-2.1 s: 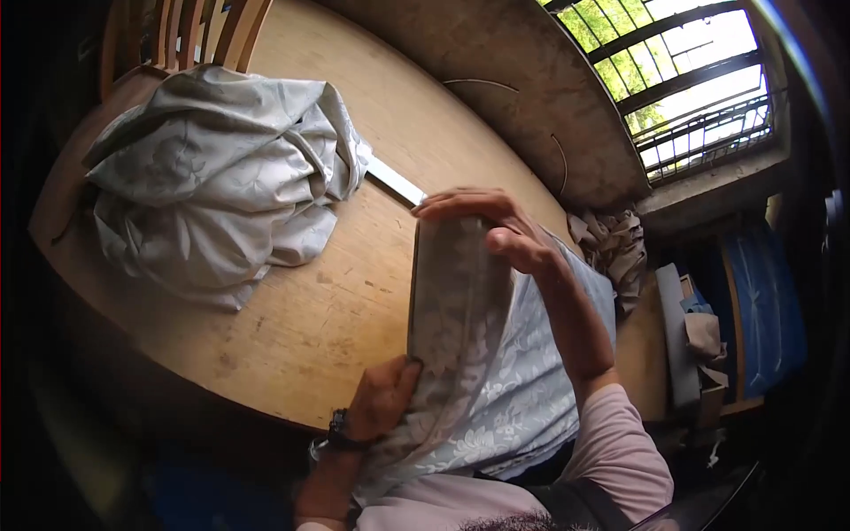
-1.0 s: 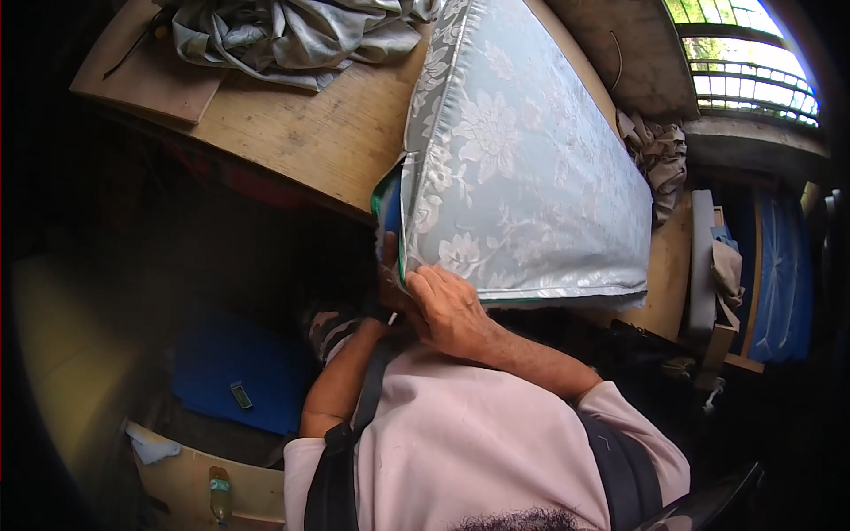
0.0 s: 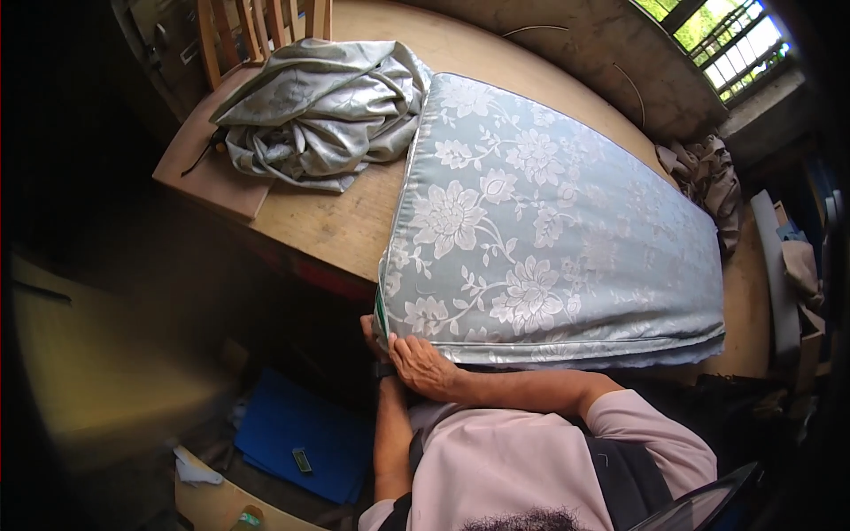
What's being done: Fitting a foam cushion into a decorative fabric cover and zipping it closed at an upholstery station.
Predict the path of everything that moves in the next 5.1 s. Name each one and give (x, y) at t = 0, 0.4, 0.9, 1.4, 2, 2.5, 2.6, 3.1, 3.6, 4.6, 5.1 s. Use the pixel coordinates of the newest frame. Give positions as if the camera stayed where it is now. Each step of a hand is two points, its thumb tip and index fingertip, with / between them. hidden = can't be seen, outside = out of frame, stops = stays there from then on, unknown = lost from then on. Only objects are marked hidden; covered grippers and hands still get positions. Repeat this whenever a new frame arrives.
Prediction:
foam cushion in pale blue floral cover: (551, 232) (564, 230) (540, 218) (523, 209) (559, 225) (617, 273) (644, 276) (644, 276) (680, 285) (672, 296) (674, 301)
left hand: (376, 323)/(379, 325) (388, 342)/(373, 340) (381, 350)/(390, 336) (368, 285)/(387, 274) (344, 272)/(354, 264) (404, 266)/(388, 258) (561, 330)/(559, 323) (662, 362)/(665, 357) (676, 341)/(678, 340) (681, 393)/(686, 383) (684, 386)/(700, 369)
right hand: (405, 362)/(393, 335) (404, 378)/(393, 352) (422, 361)/(406, 356) (427, 126)/(418, 115) (507, 326)/(521, 295) (587, 446)/(586, 445) (602, 439)/(599, 438) (668, 374)/(662, 372) (702, 367)/(699, 373) (667, 381)/(665, 373) (685, 362)/(682, 351)

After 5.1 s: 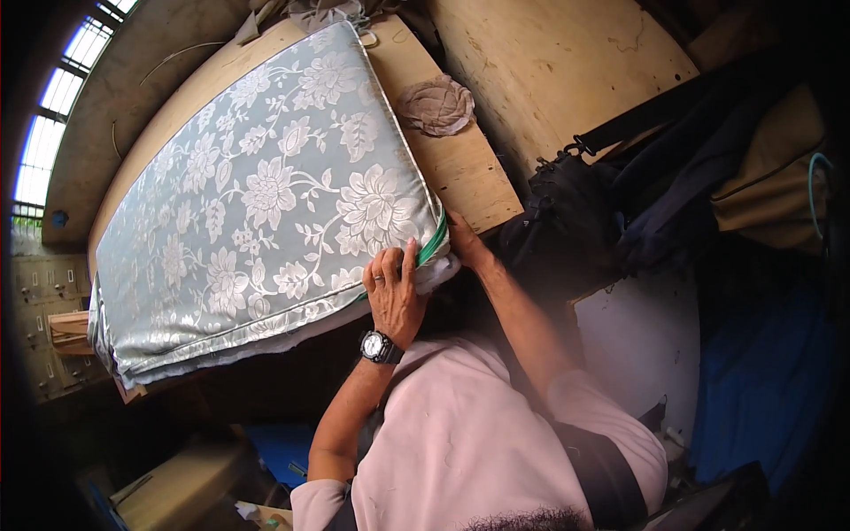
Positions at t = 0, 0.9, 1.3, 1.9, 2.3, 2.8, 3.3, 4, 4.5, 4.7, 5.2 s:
foam cushion in pale blue floral cover: (259, 212) (271, 203) (272, 207) (275, 208) (273, 207) (265, 210) (238, 242) (234, 258) (215, 266) (188, 294) (164, 295)
left hand: (418, 286)/(412, 242) (407, 265)/(406, 259) (415, 274)/(419, 261) (424, 289)/(429, 281) (424, 291)/(430, 277) (397, 323)/(396, 310) (267, 317)/(276, 322) (265, 358)/(271, 344) (305, 341)/(318, 340) (270, 358)/(285, 360) (210, 382)/(223, 385)
right hand: (432, 217)/(423, 200) (432, 267)/(432, 243) (433, 251)/(436, 246) (439, 247)/(453, 252) (442, 249)/(446, 251) (453, 255)/(444, 253) (466, 238)/(455, 247) (482, 256)/(473, 256) (207, 190)/(194, 150) (271, 296)/(254, 264) (280, 271)/(271, 242)

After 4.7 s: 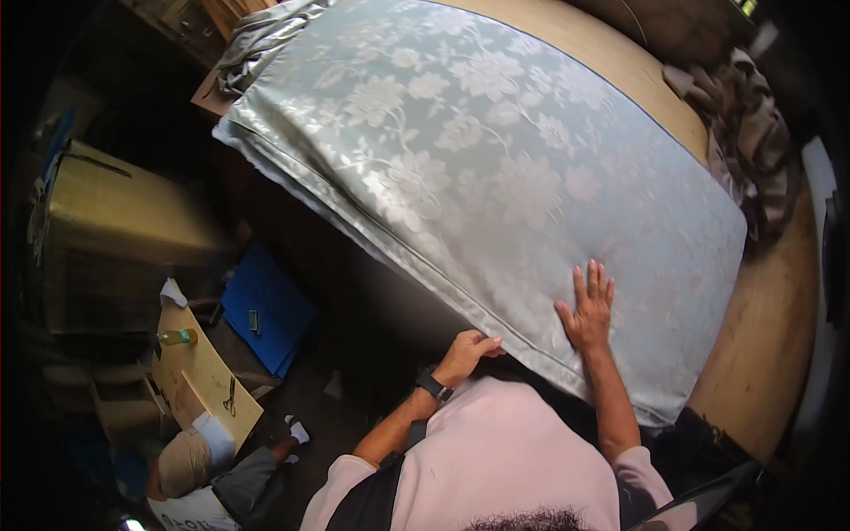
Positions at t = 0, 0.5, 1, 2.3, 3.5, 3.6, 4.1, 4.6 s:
foam cushion in pale blue floral cover: (498, 186) (447, 127) (375, 117) (266, 76) (244, 92) (253, 92) (262, 88) (235, 82)
left hand: (494, 335)/(496, 346) (351, 232)/(359, 250) (318, 217)/(326, 218) (254, 141)/(255, 133) (245, 134)/(248, 143) (253, 134)/(256, 145) (257, 140)/(263, 142) (244, 125)/(249, 126)
right hand: (561, 304)/(582, 270) (588, 303)/(603, 274) (422, 185)/(414, 178) (258, 110)/(264, 104) (227, 179)/(233, 158) (228, 181)/(235, 163) (233, 177)/(234, 164) (219, 148)/(218, 133)

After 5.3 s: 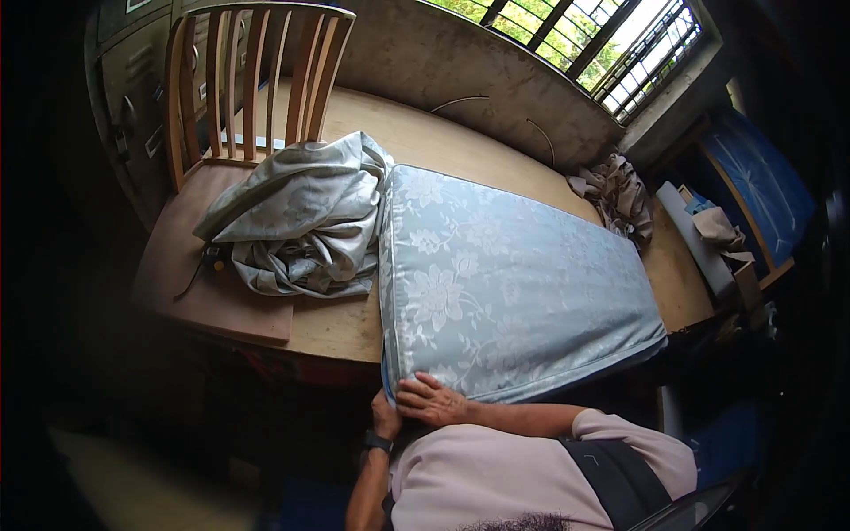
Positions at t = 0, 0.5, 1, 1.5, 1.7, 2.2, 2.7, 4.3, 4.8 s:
foam cushion in pale blue floral cover: (511, 285) (495, 284) (507, 259) (495, 241) (497, 242) (527, 269) (528, 241) (496, 267) (520, 281)
left hand: (398, 391)/(400, 384) (366, 309)/(370, 309) (432, 283)/(439, 287) (390, 202)/(392, 205) (394, 179)/(393, 186) (469, 170)/(468, 181) (471, 181)/(467, 192) (423, 367)/(411, 376) (394, 439)/(398, 448)
right hand: (418, 413)/(398, 406) (473, 277)/(471, 264) (438, 194)/(437, 184) (408, 333)/(411, 327) (404, 333)/(408, 328) (548, 185)/(546, 196) (498, 139)/(476, 159) (418, 204)/(412, 190) (411, 414)/(394, 403)

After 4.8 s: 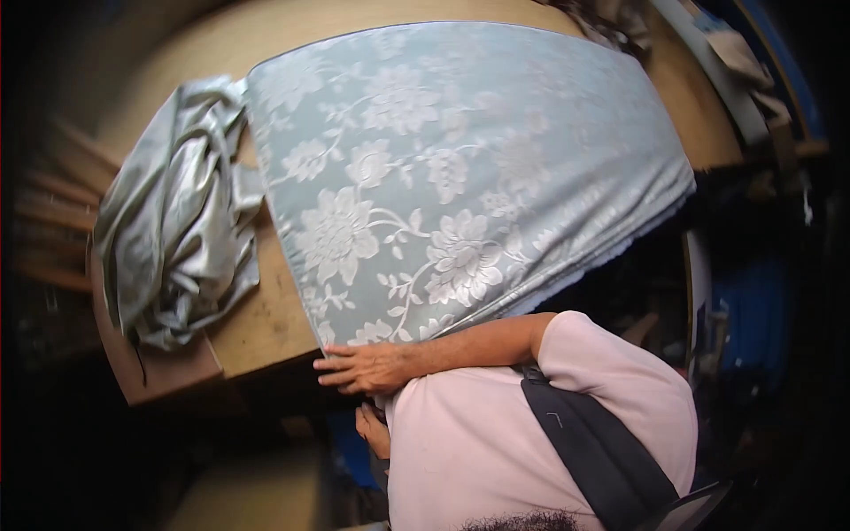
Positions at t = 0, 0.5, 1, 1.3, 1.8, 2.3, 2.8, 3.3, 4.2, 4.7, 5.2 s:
foam cushion in pale blue floral cover: (452, 179) (506, 176) (562, 161) (604, 162) (653, 162) (638, 151) (650, 133) (642, 119) (640, 112) (623, 129) (641, 133)
left hand: (368, 406)/(377, 410) (396, 321)/(409, 320) (310, 306)/(305, 306) (570, 228)/(561, 227) (678, 214)/(679, 202) (667, 221)/(666, 215) (673, 174)/(669, 172) (652, 117)/(649, 115) (651, 127)/(648, 113) (672, 192)/(669, 181) (656, 139)/(653, 135)
right hand: (362, 399)/(340, 394) (531, 304)/(528, 302) (603, 236)/(593, 232) (614, 250)/(604, 247) (663, 230)/(675, 220) (657, 226)/(655, 213) (650, 124)/(646, 131) (645, 128)/(642, 128) (641, 108)/(640, 114) (652, 150)/(649, 135) (667, 170)/(667, 175)

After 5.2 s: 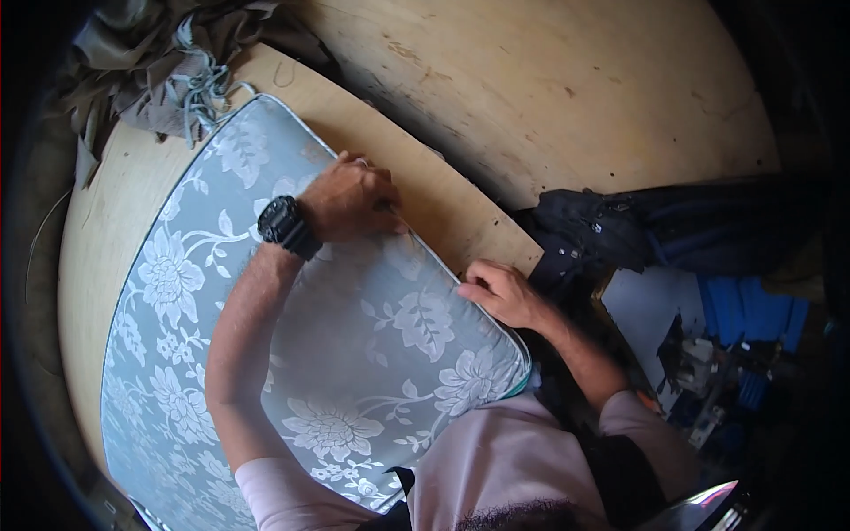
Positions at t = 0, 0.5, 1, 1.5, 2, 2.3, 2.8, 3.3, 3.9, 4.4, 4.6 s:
foam cushion in pale blue floral cover: (286, 345) (258, 337) (224, 317) (248, 351) (318, 385) (323, 404) (340, 436) (321, 426) (304, 411) (296, 408) (293, 395)
left hand: (393, 222)/(387, 203) (408, 228)/(404, 218) (193, 198)/(174, 155) (188, 171)/(168, 140) (532, 434)/(538, 418) (524, 427)/(534, 418) (517, 391)/(528, 373) (480, 390)/(488, 373) (457, 344)/(452, 322) (467, 361)/(478, 335) (464, 354)/(480, 333)
right hand: (465, 290)/(479, 285) (470, 318)/(486, 318) (256, 104)/(258, 73) (473, 371)/(457, 312) (501, 340)/(481, 328) (484, 354)/(463, 344) (455, 359)/(455, 336) (446, 359)/(443, 348) (464, 344)/(467, 342) (437, 360)/(437, 352) (427, 355)/(424, 348)

